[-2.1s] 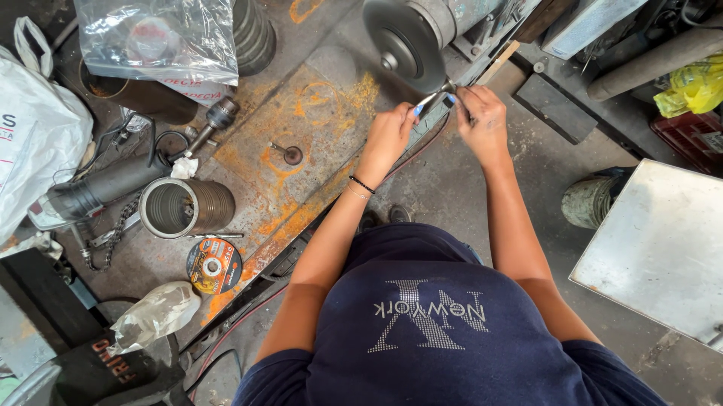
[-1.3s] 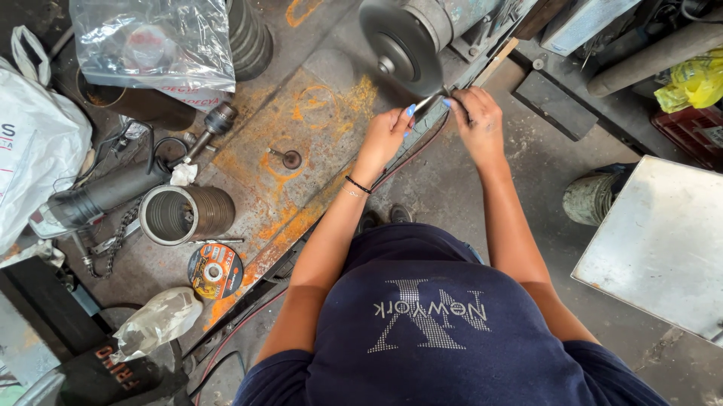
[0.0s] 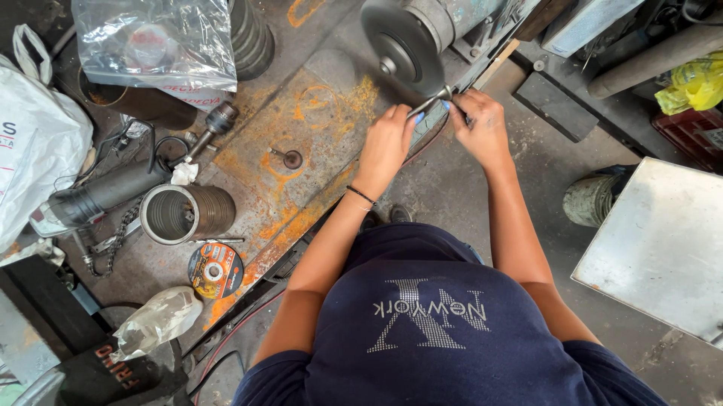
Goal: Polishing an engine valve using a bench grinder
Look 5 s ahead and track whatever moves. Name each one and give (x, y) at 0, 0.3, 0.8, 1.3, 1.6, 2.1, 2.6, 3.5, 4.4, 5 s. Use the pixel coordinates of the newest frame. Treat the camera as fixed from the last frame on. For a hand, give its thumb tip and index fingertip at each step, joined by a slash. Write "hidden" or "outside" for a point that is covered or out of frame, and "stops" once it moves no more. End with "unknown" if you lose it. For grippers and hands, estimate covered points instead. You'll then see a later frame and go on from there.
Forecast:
left hand: (415, 118)/(412, 114) (411, 115)/(405, 114) (411, 112)/(407, 115) (412, 112)/(408, 127) (411, 110)/(407, 129) (413, 106)/(407, 128) (415, 107)/(407, 127) (414, 113)/(412, 117) (416, 111)/(413, 129) (410, 105)/(409, 128)

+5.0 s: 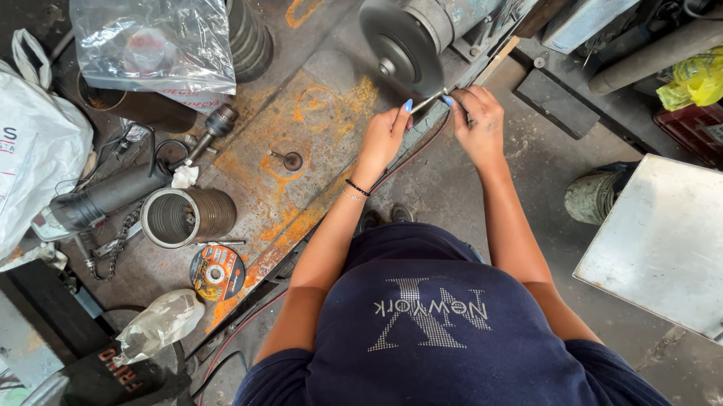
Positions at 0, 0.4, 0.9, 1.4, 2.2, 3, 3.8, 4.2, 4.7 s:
steel engine valve: (428, 101) (430, 100) (430, 101) (427, 101) (421, 108) (428, 123) (433, 119) (431, 118) (437, 115)
left hand: (409, 107)/(409, 130) (408, 106)/(408, 131) (407, 106)/(406, 132) (404, 104)/(405, 131) (407, 116)/(401, 131) (409, 128)/(408, 140) (426, 142)/(423, 147) (426, 143)/(421, 149) (433, 142)/(428, 148)
right hand: (449, 98)/(449, 97) (448, 102)/(451, 102) (447, 102)/(450, 103) (446, 100)/(450, 100) (417, 139)/(415, 136) (413, 129)/(417, 123) (427, 126)/(427, 119) (423, 126)/(424, 118) (430, 125)/(432, 117)

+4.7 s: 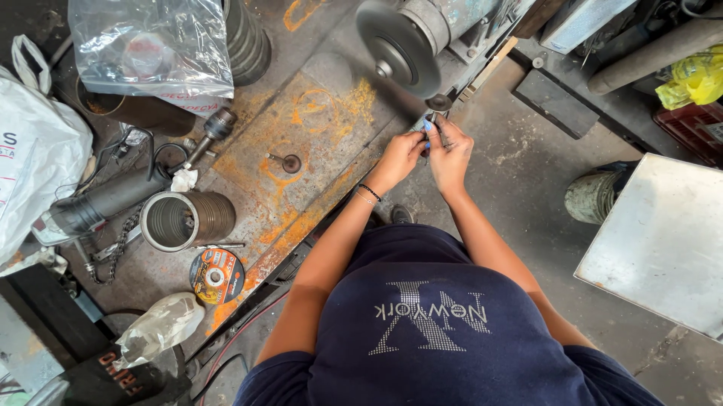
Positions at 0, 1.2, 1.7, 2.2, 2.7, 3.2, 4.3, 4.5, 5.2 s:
right hand: (427, 125)/(428, 117) (425, 122)/(427, 115) (428, 118)/(430, 112) (435, 117)/(430, 112) (428, 121)/(430, 111) (422, 122)/(424, 111) (421, 128)/(416, 128) (424, 124)/(422, 123) (427, 119)/(427, 110)

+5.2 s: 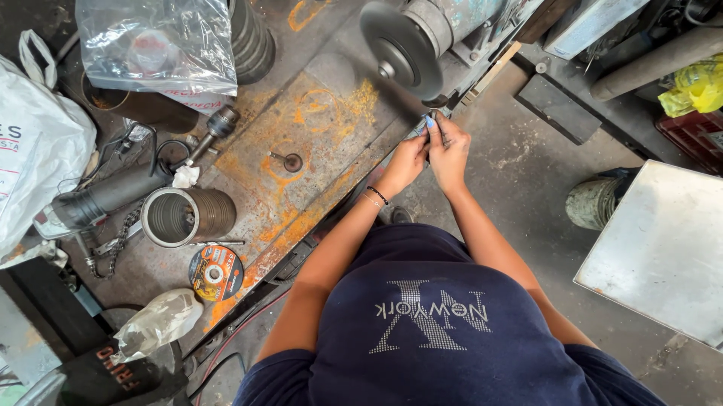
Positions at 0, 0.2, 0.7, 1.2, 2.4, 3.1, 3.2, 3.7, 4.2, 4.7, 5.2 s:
steel engine valve: (433, 112) (439, 110) (427, 113) (418, 116) (430, 113) (422, 115) (421, 115) (418, 118) (422, 114) (430, 108) (440, 120)
right hand: (427, 121)/(427, 112) (435, 119)/(434, 111) (423, 121)/(422, 113) (415, 125)/(413, 121) (426, 121)/(423, 112) (422, 122)/(417, 115) (420, 122)/(416, 115) (417, 126)/(412, 125) (423, 122)/(417, 121) (428, 115)/(425, 109) (436, 127)/(434, 124)

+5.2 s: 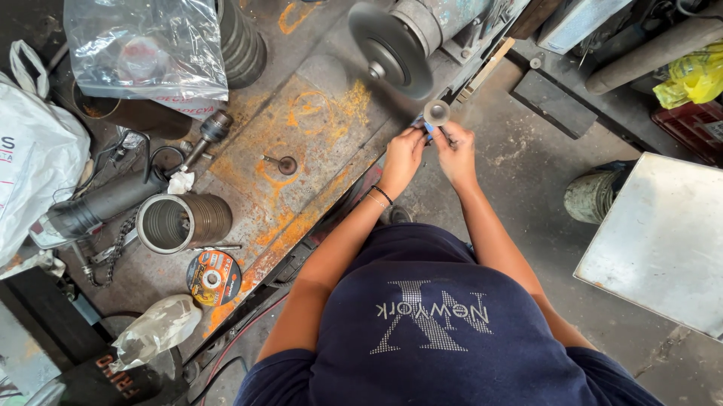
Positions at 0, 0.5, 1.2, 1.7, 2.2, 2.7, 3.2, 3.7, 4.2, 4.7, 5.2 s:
steel engine valve: (434, 121) (425, 112) (440, 107) (448, 123) (452, 136) (455, 146) (490, 96) (494, 94) (478, 111) (362, 204) (286, 226)
left hand: (423, 136)/(428, 137) (426, 141)/(429, 144) (436, 136)/(444, 137) (426, 131)/(432, 123) (450, 135)/(454, 128) (441, 162)/(448, 148) (487, 116)/(486, 108) (498, 114)/(492, 106) (480, 132)/(475, 123) (380, 211)/(377, 202) (305, 231)/(299, 219)
right hand: (430, 128)/(428, 125) (421, 118)/(421, 111) (432, 103)/(430, 96) (477, 127)/(479, 97) (478, 146)/(461, 130) (476, 140)/(466, 116) (503, 33)/(499, 32) (492, 25)/(497, 33) (498, 32)/(504, 48) (385, 186)/(378, 174) (271, 139)/(274, 164)

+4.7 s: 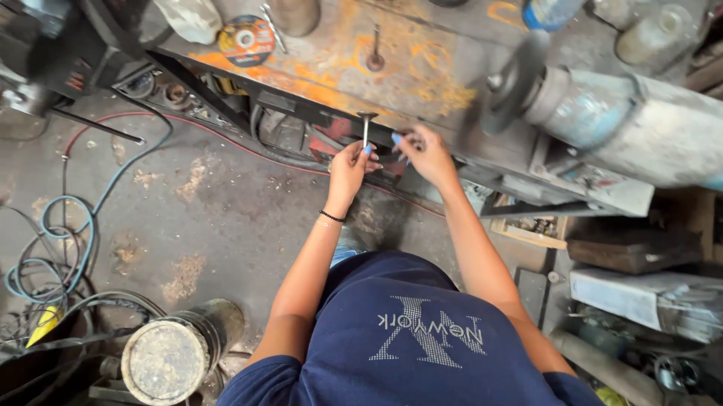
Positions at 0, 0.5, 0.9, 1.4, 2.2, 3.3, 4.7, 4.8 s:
steel engine valve: (366, 131) (318, 72) (349, 97) (469, 285) outside outside outside outside
engine valve with brownish head: (375, 52) (382, 49) (372, 102) (474, 310) outside outside outside outside
left hand: (367, 149)/(373, 145) (321, 89)/(328, 82) (345, 113)/(352, 103) (455, 295)/(471, 288) outside outside outside outside
right hand: (391, 140)/(398, 132) (387, 31)/(366, 45) (353, 107)/(352, 120) (455, 300)/(452, 315) outside outside outside outside

